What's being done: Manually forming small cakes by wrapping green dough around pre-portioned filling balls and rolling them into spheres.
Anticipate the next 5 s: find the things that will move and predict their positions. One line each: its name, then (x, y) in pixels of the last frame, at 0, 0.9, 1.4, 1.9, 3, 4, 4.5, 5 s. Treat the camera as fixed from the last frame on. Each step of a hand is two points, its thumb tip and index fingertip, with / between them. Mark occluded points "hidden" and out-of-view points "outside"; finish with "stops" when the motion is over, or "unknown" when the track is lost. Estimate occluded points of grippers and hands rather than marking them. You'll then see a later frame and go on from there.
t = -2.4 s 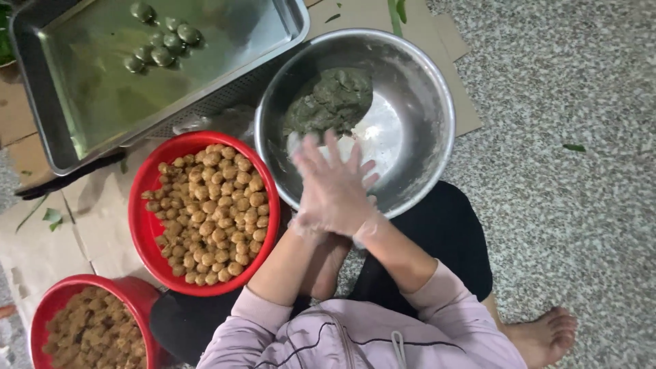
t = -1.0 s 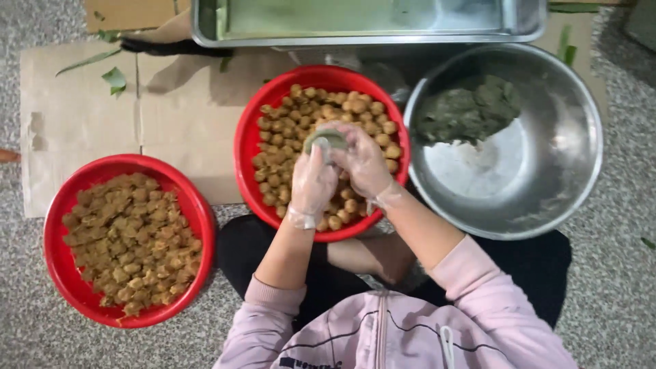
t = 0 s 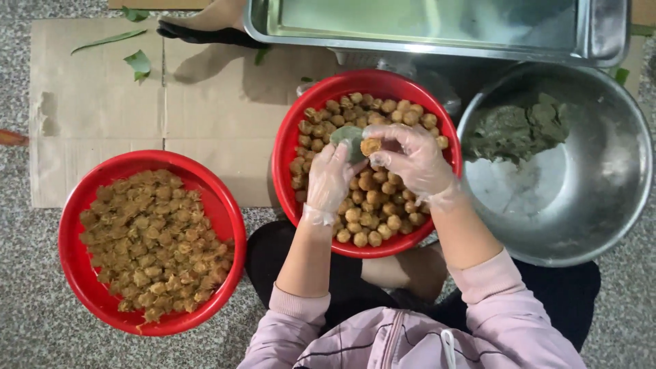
small piece of green dough: (346, 140) (369, 145) (373, 147) (379, 151) (397, 167) (385, 175) (389, 183) (393, 180)
yellow-brown filling ball: (370, 147) (382, 161) (388, 158) (385, 157) (396, 169) hidden hidden hidden
left hand: (352, 148)/(357, 137) (372, 152)/(375, 145) (373, 153)/(380, 141) (384, 164)/(378, 136) (395, 188)/(392, 143) (387, 174)/(392, 171) (382, 174)/(389, 180) (389, 190)/(389, 167)
right hand: (365, 158)/(363, 135) (374, 168)/(377, 147) (384, 168)/(385, 145) (385, 160)/(389, 125) (403, 175)/(397, 147) (387, 196)/(390, 160) (392, 199)/(393, 176) (401, 190)/(409, 173)

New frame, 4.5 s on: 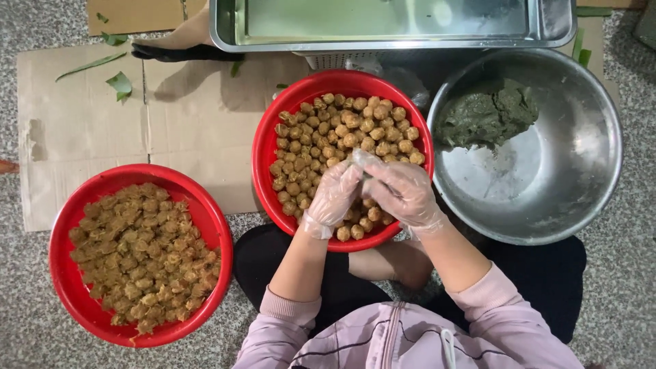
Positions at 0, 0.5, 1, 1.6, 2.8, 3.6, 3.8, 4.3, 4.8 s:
small piece of green dough: (363, 172) (367, 169) (362, 172) (354, 164) (372, 186) (374, 184) (377, 179) (362, 172) hidden
left hand: (357, 165)/(365, 170) (365, 180)/(363, 158) (367, 183)/(366, 158) (346, 166)/(356, 144) (375, 179)/(382, 175) (366, 177)/(377, 168) (356, 166)/(378, 160) (340, 161)/(364, 164) (356, 182)/(370, 146)
right hand: (365, 187)/(362, 164) (375, 178)/(381, 161) (379, 179)/(379, 169) (424, 148)/(420, 147) (362, 194)/(358, 166) (368, 188)/(370, 177) (365, 185)/(369, 171) (416, 153)/(417, 149) (344, 174)/(352, 119)

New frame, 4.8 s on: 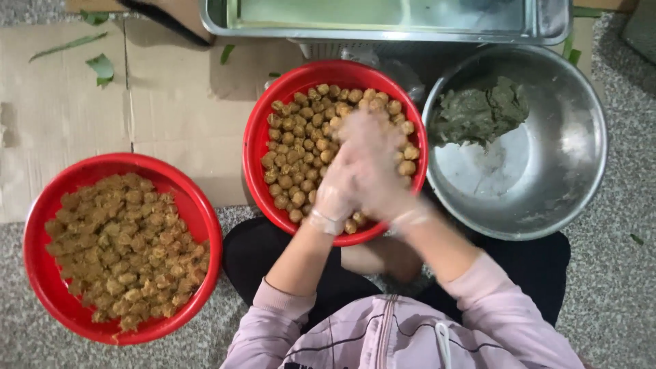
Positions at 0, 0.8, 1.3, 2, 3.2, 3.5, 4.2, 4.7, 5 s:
small piece of green dough: hidden hidden hidden (349, 158) outside hidden hidden hidden hidden
left hand: (354, 176)/(370, 139) (338, 143)/(342, 150) (331, 148)/(354, 133) (356, 144)/(365, 136) (301, 129)/(330, 122) (306, 132)/(327, 122) (308, 138)/(323, 124) (304, 140)/(321, 129) (305, 142)/(321, 130)
right hand: (343, 167)/(353, 112) (304, 184)/(292, 153) (313, 153)/(312, 101) (344, 175)/(345, 131) outside outside (458, 122)/(493, 115) (464, 117)/(479, 116) (482, 128)/(479, 129)

